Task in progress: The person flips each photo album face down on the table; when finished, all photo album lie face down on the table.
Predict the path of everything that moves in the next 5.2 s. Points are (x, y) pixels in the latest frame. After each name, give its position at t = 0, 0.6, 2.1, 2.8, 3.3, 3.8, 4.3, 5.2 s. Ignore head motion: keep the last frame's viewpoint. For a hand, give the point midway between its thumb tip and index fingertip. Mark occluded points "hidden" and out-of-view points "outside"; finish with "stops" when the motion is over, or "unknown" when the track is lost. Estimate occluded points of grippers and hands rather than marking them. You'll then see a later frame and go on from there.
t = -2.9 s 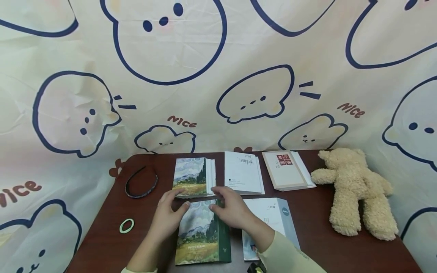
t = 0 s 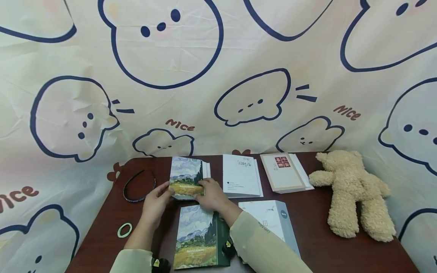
left hand: (166, 185) (168, 180) (175, 176) (179, 176) (179, 176) (181, 176) (184, 178) (189, 186)
right hand: (192, 188) (190, 188) (185, 190) (184, 182) (183, 174) (182, 169) (182, 169) (189, 171)

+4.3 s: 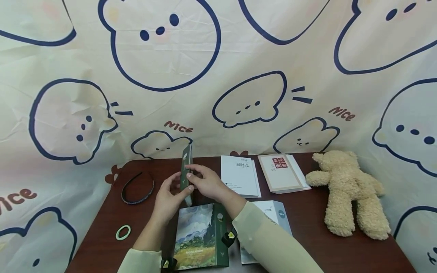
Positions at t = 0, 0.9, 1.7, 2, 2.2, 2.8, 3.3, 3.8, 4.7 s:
small green landscape photo album: (186, 174) (192, 174) (196, 175) (195, 177) (195, 178) (193, 181) (191, 183) stops
left hand: (183, 179) (188, 187) (188, 190) (186, 191) (186, 192) (183, 193) stops
right hand: (181, 170) (188, 172) (197, 176) (198, 178) (199, 179) (201, 183) (200, 185) (199, 187) (201, 192)

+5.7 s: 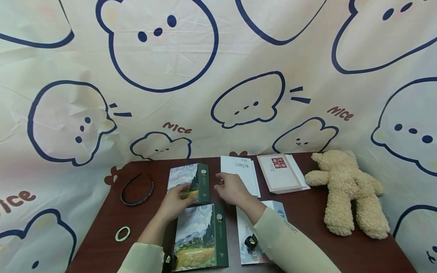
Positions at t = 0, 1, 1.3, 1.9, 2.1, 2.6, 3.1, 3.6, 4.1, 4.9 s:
white photo album with black lettering: (239, 177) (239, 177) (239, 178) (239, 177) (239, 177) (239, 177) (237, 177) (233, 176) (230, 175) (225, 174)
left hand: (190, 189) (208, 186) (214, 186) (220, 188) (221, 188) (221, 188) (220, 187) (216, 186) (212, 184) (208, 179)
right hand: (211, 180) (239, 179) (242, 181) (244, 183) (244, 183) (243, 184) (241, 184) (238, 184) (234, 184) (230, 184)

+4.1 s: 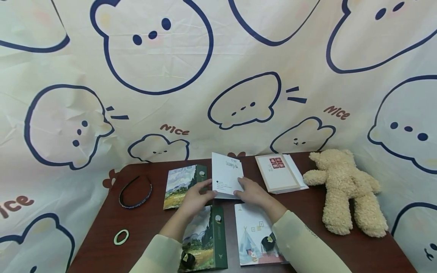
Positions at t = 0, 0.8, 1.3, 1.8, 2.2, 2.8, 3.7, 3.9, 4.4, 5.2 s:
white photo album with black lettering: (228, 176) (223, 175) (220, 174) (218, 174) (217, 174) (218, 174) (222, 173) (224, 173) (230, 172) (239, 174)
left hand: (210, 185) (206, 180) (207, 178) (210, 177) (211, 177) (212, 176) (214, 176) (216, 177) (223, 184) (232, 197)
right hand: (232, 185) (228, 185) (224, 186) (222, 187) (220, 187) (219, 178) (223, 171) (225, 170) (231, 171) (244, 172)

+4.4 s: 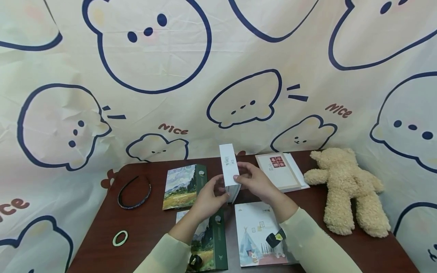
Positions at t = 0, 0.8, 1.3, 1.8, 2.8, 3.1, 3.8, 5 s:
white photo album with black lettering: (230, 172) (239, 174) (239, 175) (238, 176) (231, 178) stops
left hand: (223, 184) (232, 198) (231, 198) (228, 197) (222, 197) (221, 197) (224, 196) (248, 188)
right hand: (230, 171) (244, 172) (248, 174) (248, 177) (244, 184) (244, 184) (245, 183) (267, 179)

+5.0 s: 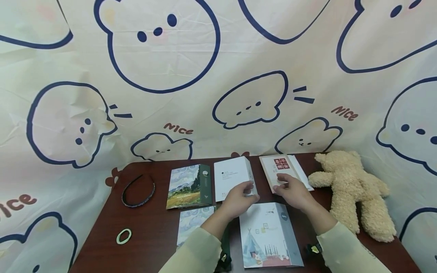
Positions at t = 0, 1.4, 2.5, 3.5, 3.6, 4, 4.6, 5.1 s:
beige photo album with red square: (285, 174) (282, 175) (277, 175) (273, 172) (273, 172) (271, 171) (267, 170) (264, 170)
left hand: (252, 189) (271, 189) (265, 187) (262, 182) (261, 182) (258, 180) (257, 176) (259, 174)
right hand: (271, 181) (290, 178) (284, 181) (280, 180) (279, 180) (275, 180) (270, 179) (267, 180)

